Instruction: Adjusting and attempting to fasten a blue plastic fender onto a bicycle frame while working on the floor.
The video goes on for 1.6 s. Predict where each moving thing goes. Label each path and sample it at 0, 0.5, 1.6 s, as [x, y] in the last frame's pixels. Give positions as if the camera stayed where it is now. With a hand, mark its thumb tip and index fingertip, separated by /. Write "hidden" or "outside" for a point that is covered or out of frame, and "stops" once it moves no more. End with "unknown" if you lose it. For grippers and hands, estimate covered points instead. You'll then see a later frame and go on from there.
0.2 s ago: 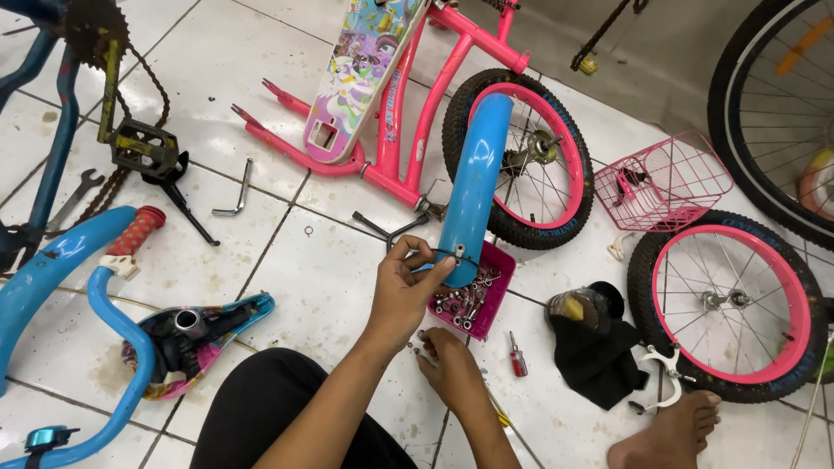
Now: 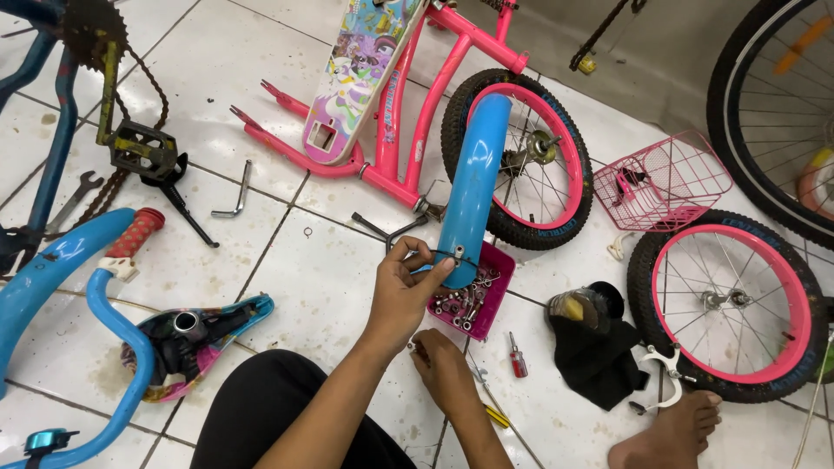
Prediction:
small metal nut: [412, 345] [450, 326] hidden
right hand: [415, 358]/[415, 347] [452, 343]/[447, 324] [437, 371]/[430, 360]

